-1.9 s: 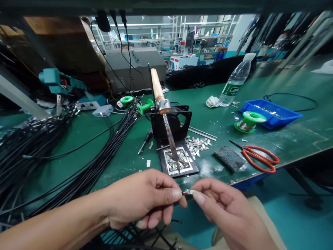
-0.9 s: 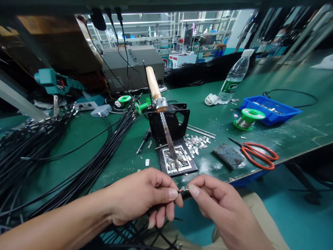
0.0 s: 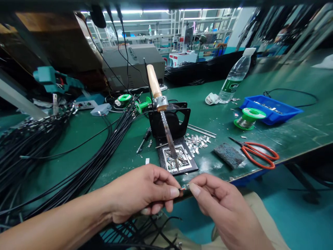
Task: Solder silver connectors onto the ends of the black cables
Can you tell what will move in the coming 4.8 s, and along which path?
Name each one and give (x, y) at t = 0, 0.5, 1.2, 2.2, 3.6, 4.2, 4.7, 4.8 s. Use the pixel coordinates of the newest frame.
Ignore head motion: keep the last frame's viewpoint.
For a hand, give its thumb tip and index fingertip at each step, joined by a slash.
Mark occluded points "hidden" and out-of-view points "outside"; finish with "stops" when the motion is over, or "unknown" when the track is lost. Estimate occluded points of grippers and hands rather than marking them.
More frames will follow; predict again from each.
black cable: (180, 192) (180, 191) (180, 191) (178, 190) (176, 176) stops
small silver connector: (186, 188) (185, 188) (185, 188) (183, 187) (182, 174) (181, 171) stops
left hand: (193, 193)/(180, 196) (193, 197)/(179, 194) (192, 199)/(182, 196) (192, 198)/(181, 194) (188, 179)/(177, 179) stops
right hand: (188, 181)/(189, 197) (188, 183)/(189, 199) (188, 183)/(190, 199) (184, 181)/(188, 199) (187, 180)/(185, 184) (188, 177)/(185, 181) stops

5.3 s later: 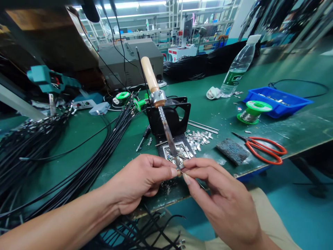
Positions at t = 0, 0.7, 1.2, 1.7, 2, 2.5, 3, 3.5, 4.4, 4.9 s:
short piece of solder wire: (186, 175) (194, 168) (194, 165) (193, 165) (194, 165) (193, 166) (194, 167) (194, 167) (195, 169) (198, 174)
right hand: (189, 175)/(185, 179) (181, 160)/(186, 173) (178, 159)/(186, 170) (180, 157)/(186, 169) (180, 158)/(187, 170) (180, 158)/(186, 170) (180, 160)/(187, 171) (180, 160)/(187, 171) (182, 163)/(188, 174) (185, 168)/(189, 177)

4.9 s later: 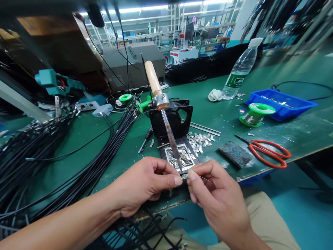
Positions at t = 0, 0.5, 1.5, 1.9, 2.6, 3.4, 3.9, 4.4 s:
black cable: (181, 178) (181, 178) (184, 190) (187, 195) (183, 200) (187, 201) (187, 203) (188, 207)
small silver connector: (185, 176) (185, 177) (188, 186) (191, 192) (192, 199) (192, 200) (192, 202) (194, 205)
short piece of solder wire: (200, 177) (200, 177) (202, 188) (206, 192) (207, 198) (207, 199) (206, 200) (207, 204)
left hand: (195, 185)/(177, 181) (195, 184)/(177, 186) (199, 199)/(181, 196) (202, 206)/(185, 198) (204, 197)/(184, 200) (204, 204)/(187, 205) (204, 208)/(187, 207) (207, 212)/(188, 212)
right hand: (188, 171)/(191, 180) (188, 172)/(192, 181) (195, 184)/(196, 192) (197, 189)/(200, 198) (199, 195)/(203, 206) (197, 194)/(200, 206) (198, 195)/(201, 208) (201, 202)/(204, 210)

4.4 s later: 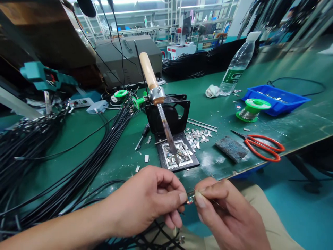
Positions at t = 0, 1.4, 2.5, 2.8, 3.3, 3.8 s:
black cable: (185, 202) (185, 203) (184, 203) (184, 202) (186, 205) (186, 212)
small silver connector: (191, 200) (189, 201) (188, 200) (187, 200) (190, 202) (190, 210)
short piece of solder wire: (204, 198) (205, 199) (203, 198) (202, 200) (204, 203) (206, 209)
left hand: (204, 206)/(185, 207) (179, 203)/(180, 213) (182, 205)/(181, 219) (178, 206)/(176, 220) (181, 204)/(177, 222) (183, 211)/(183, 222)
right hand: (198, 197)/(201, 204) (195, 195)/(201, 207) (193, 194)/(199, 208) (192, 196)/(198, 210) (194, 199)/(199, 212) (198, 206)/(201, 216)

